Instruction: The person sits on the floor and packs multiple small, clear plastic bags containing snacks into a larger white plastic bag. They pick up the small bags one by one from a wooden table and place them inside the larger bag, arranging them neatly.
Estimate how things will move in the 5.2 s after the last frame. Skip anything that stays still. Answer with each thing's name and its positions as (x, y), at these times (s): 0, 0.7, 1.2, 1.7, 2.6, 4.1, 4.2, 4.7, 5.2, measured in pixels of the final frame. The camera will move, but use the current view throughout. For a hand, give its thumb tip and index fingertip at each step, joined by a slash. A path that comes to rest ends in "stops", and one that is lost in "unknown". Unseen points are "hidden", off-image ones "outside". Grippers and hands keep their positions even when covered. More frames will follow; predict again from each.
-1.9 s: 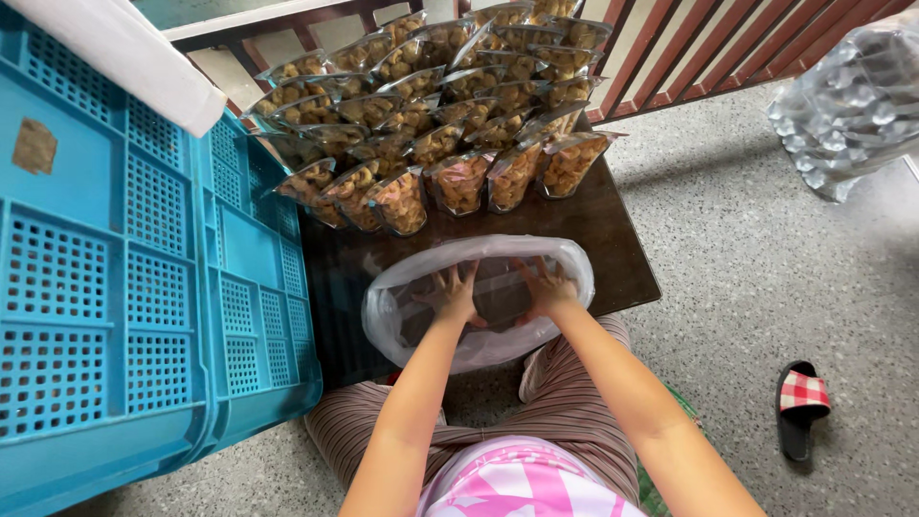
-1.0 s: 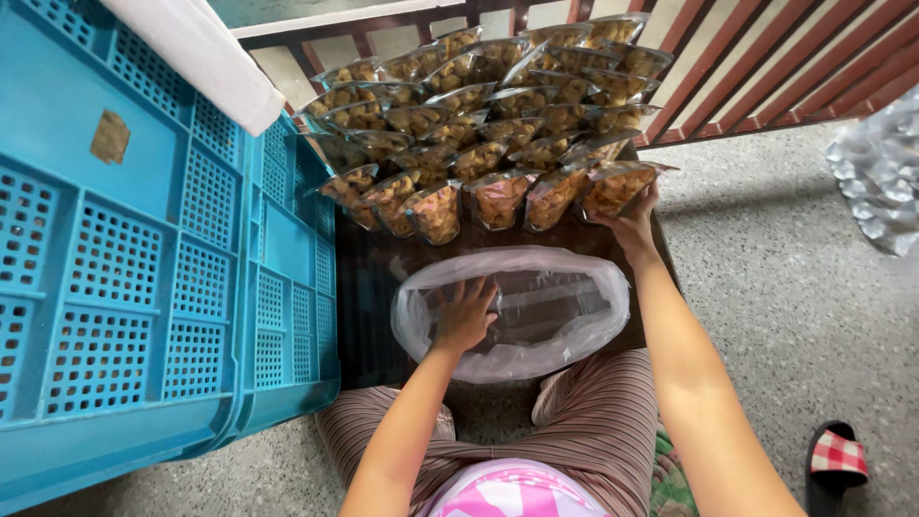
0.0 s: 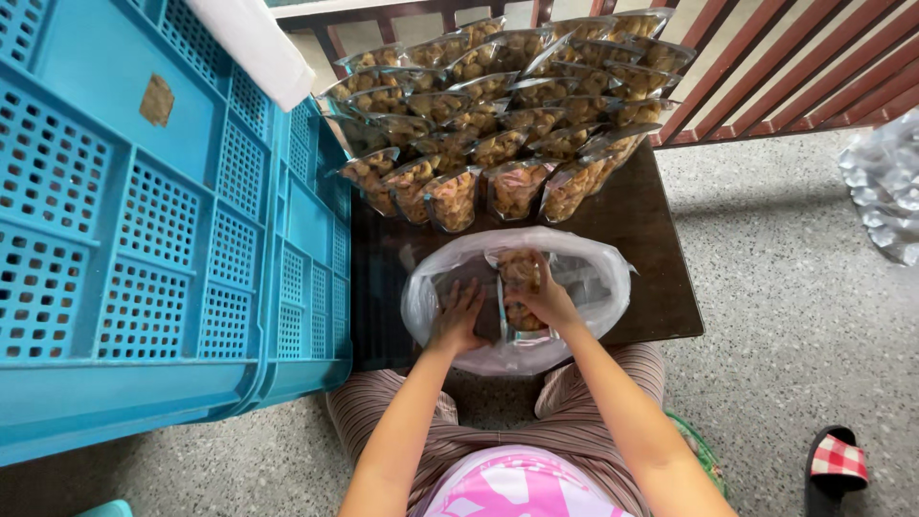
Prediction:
clear snack pouch: (570, 190) (578, 191) (569, 207) (512, 271) (501, 306) (501, 327) (504, 315) (514, 270) (528, 275)
clear snack pouch: (452, 200) (452, 200) (452, 200) (452, 200) (452, 200) (492, 252) (495, 288) (476, 291) (493, 293)
left hand: (487, 344)/(484, 286) (512, 270)/(514, 244) (525, 212)/(530, 202) (503, 279)/(496, 259) (474, 304)/(461, 282) (450, 201)/(439, 187) (457, 222)/(437, 198) (452, 321)/(442, 280) (485, 224)/(471, 196)
right hand: (510, 290)/(537, 247) (606, 179)/(603, 174) (566, 253)/(638, 205) (511, 316)/(513, 288) (494, 333)/(511, 280) (473, 294)/(529, 233) (480, 313)/(520, 245) (480, 304)/(489, 264) (519, 297)/(521, 280)

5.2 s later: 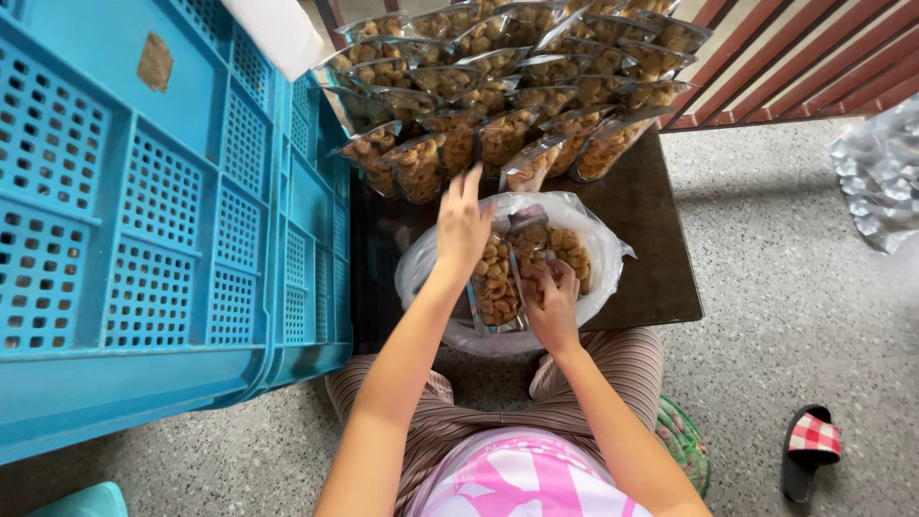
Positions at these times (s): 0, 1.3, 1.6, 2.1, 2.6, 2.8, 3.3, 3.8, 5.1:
large white plastic bag: (510, 274) (513, 280) (515, 279) (515, 279) (515, 279) (515, 279) (515, 279) (515, 279) (498, 259)
clear snack pouch: (533, 263) (541, 282) (541, 282) (539, 273) hidden hidden hidden (539, 268) hidden
clear snack pouch: (497, 281) (506, 280) (493, 274) (506, 287) (506, 287) (506, 287) (492, 286) (473, 283) (473, 264)
clear snack pouch: (528, 167) (454, 283) (459, 289) (459, 289) (459, 289) (459, 289) (458, 276) (442, 280) (443, 266)
clear snack pouch: (418, 168) (418, 168) (418, 168) (406, 179) (538, 236) (565, 280) (531, 263) (505, 268) (507, 249)
left hand: (489, 211)/(476, 182) (434, 310)/(433, 276) (398, 200)/(379, 170) (385, 169)/(383, 167) (507, 189)/(505, 187) (530, 248)/(520, 220) (498, 285)/(488, 246) (478, 288)/(472, 254) (542, 304)/(543, 249)
right hand: (524, 285)/(526, 268) (443, 284)/(460, 247) (469, 268)/(480, 241) (500, 249)/(510, 223) (516, 297)/(564, 239) (547, 313)/(564, 263) (513, 292)/(526, 245) (491, 287)/(490, 257) (574, 311)/(571, 295)

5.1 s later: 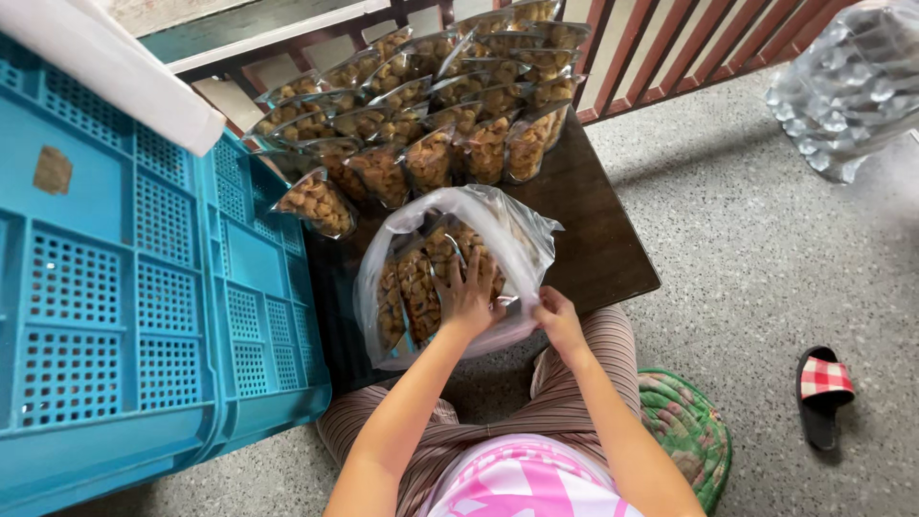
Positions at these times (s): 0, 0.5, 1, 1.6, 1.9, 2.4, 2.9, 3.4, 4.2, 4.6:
large white plastic bag: (452, 276) (462, 274) (461, 283) (465, 276) (469, 273) (480, 270) (475, 277) (477, 278) (469, 275) (474, 269)
clear snack pouch: hidden hidden hidden hidden hidden (540, 257) (536, 260) (499, 235) stops
clear snack pouch: hidden hidden hidden hidden hidden (505, 262) (500, 265) (476, 246) stops
clear snack pouch: (418, 294) (418, 294) (418, 294) (418, 294) (418, 294) (418, 294) (418, 294) (418, 294) (424, 278) (435, 272)
left hand: (502, 309)/(492, 258) (522, 282)/(524, 259) (520, 311)/(527, 302) (528, 302)/(534, 280) (522, 281)/(529, 274) (522, 278)/(550, 261) (517, 279)/(538, 265) (386, 248)/(385, 253) (374, 339)/(380, 344) (367, 296)/(383, 312)
right hand: (534, 309)/(529, 295) (567, 278)/(558, 273) (560, 240)/(557, 249) (568, 283)/(576, 285) (541, 303)/(541, 297) (581, 282)/(574, 268) (602, 253)/(604, 243) (541, 212)/(536, 214) (411, 334)/(402, 311) (421, 339)/(401, 297)

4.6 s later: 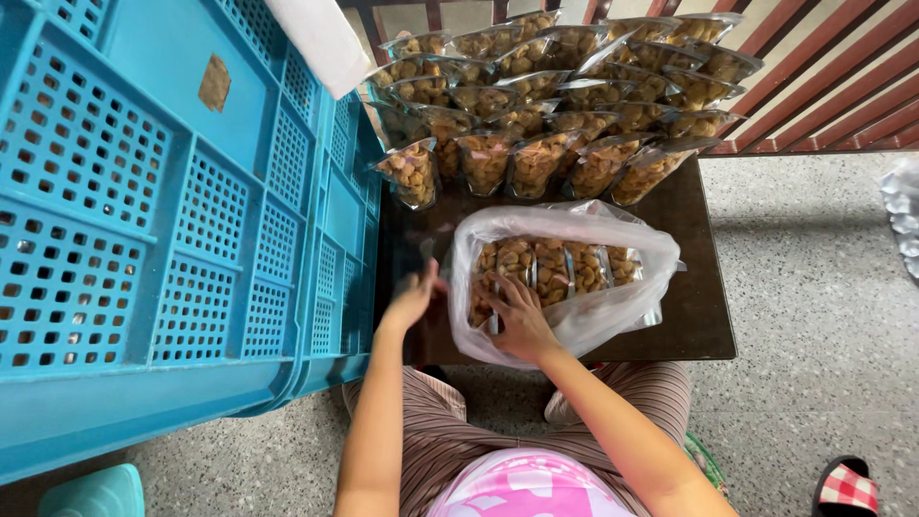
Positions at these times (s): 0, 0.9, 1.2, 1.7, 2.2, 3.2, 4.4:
large white plastic bag: (563, 283) (548, 270) (542, 272) (549, 271) (550, 275) stops
left hand: (432, 269)/(440, 289) (437, 285)/(444, 276) (431, 311)/(438, 292) (469, 337)/(473, 329) (467, 326)/(463, 306) (424, 282)/(434, 279) (505, 225)/(508, 215)
right hand: (483, 335)/(477, 286) (488, 331)/(480, 279) (487, 328)/(478, 278) (482, 330)/(482, 280) (498, 300)/(487, 275) (677, 282)/(665, 281) (700, 263)/(696, 266)

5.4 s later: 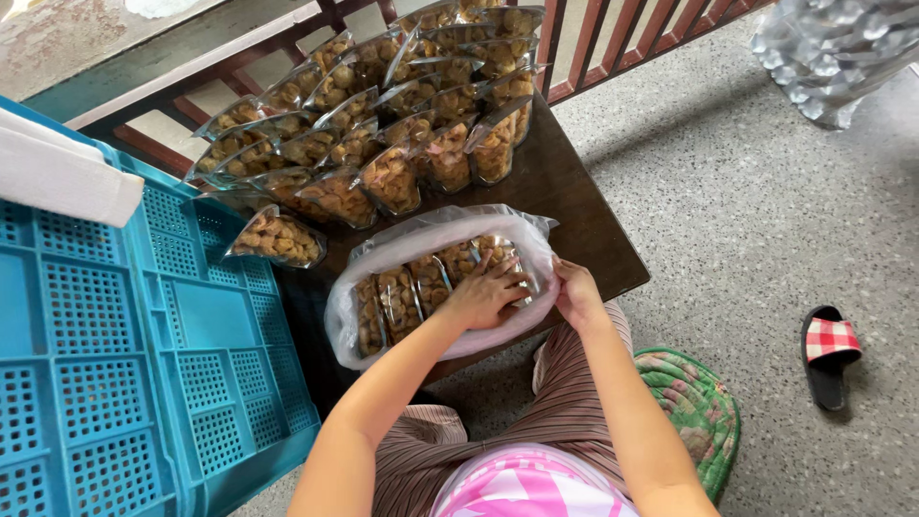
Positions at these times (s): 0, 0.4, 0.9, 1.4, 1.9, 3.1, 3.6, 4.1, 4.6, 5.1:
large white plastic bag: (442, 286) (439, 286) (443, 289) (445, 281) (442, 288) (454, 298) (443, 309) (447, 308) (449, 301) (464, 293)
clear snack pouch: (501, 261) (512, 284) stops
clear snack pouch: (462, 267) (471, 302) stops
left hand: (515, 311)/(531, 294) (514, 258)/(522, 260) (542, 237)/(545, 236) (530, 237)/(538, 232) (390, 278)/(371, 263) (370, 369)/(371, 364) (342, 374)/(325, 351) (424, 365)/(418, 344) (423, 373)/(419, 363) (348, 289)/(361, 293)
right hand: (556, 260)/(542, 256) (554, 257)/(538, 253) (555, 257)/(538, 257) (568, 253)/(555, 254) (521, 233)/(532, 225) (385, 399)/(374, 360) (495, 364)/(445, 336) (514, 350)/(507, 305) (538, 316)/(530, 308) (533, 215)/(536, 231)

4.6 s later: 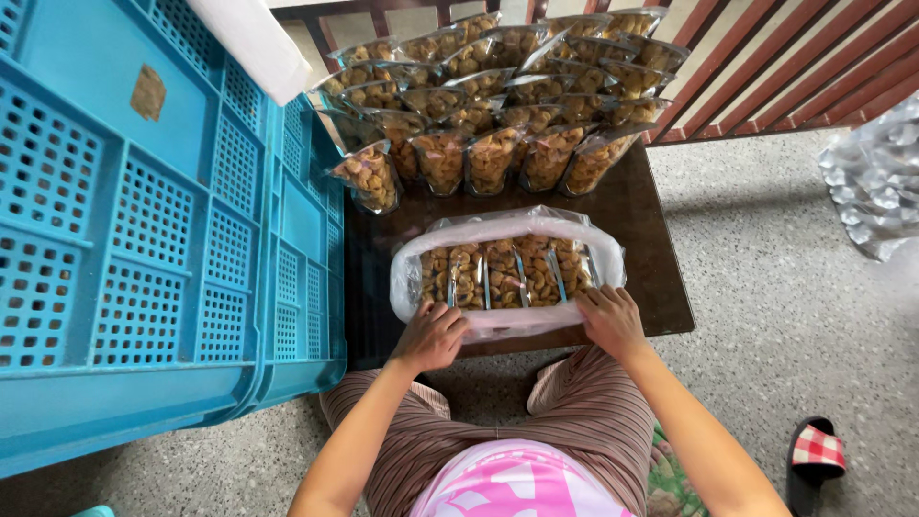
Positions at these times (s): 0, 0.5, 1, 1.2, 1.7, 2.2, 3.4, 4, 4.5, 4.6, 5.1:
large white plastic bag: (507, 276) (512, 278) (494, 289) (498, 294) (513, 296) (503, 293) (497, 275) (502, 272) (502, 290) (505, 297) (511, 295)
clear snack pouch: (573, 267) (573, 267) (573, 267) (573, 267) (573, 267) (573, 267) (573, 262) (587, 283) stops
left hand: (463, 334)/(463, 324) (408, 240)/(414, 249) (375, 253)/(370, 276) (383, 259)/(380, 281) (404, 284)/(401, 283) (379, 292)/(379, 284) (556, 314)/(587, 309) (522, 271)/(531, 268) (394, 255)/(392, 261) (392, 267)/(388, 275) (387, 266)/(396, 274)
right hand: (585, 313)/(581, 304) (599, 224)/(595, 241) (599, 251)/(592, 249) (593, 249)/(593, 257) (438, 372)/(419, 320) (451, 361)/(427, 317) (606, 301)/(601, 291) (621, 289)/(627, 282) (619, 264)/(614, 268) (626, 267)/(628, 274) (643, 255)/(631, 253)

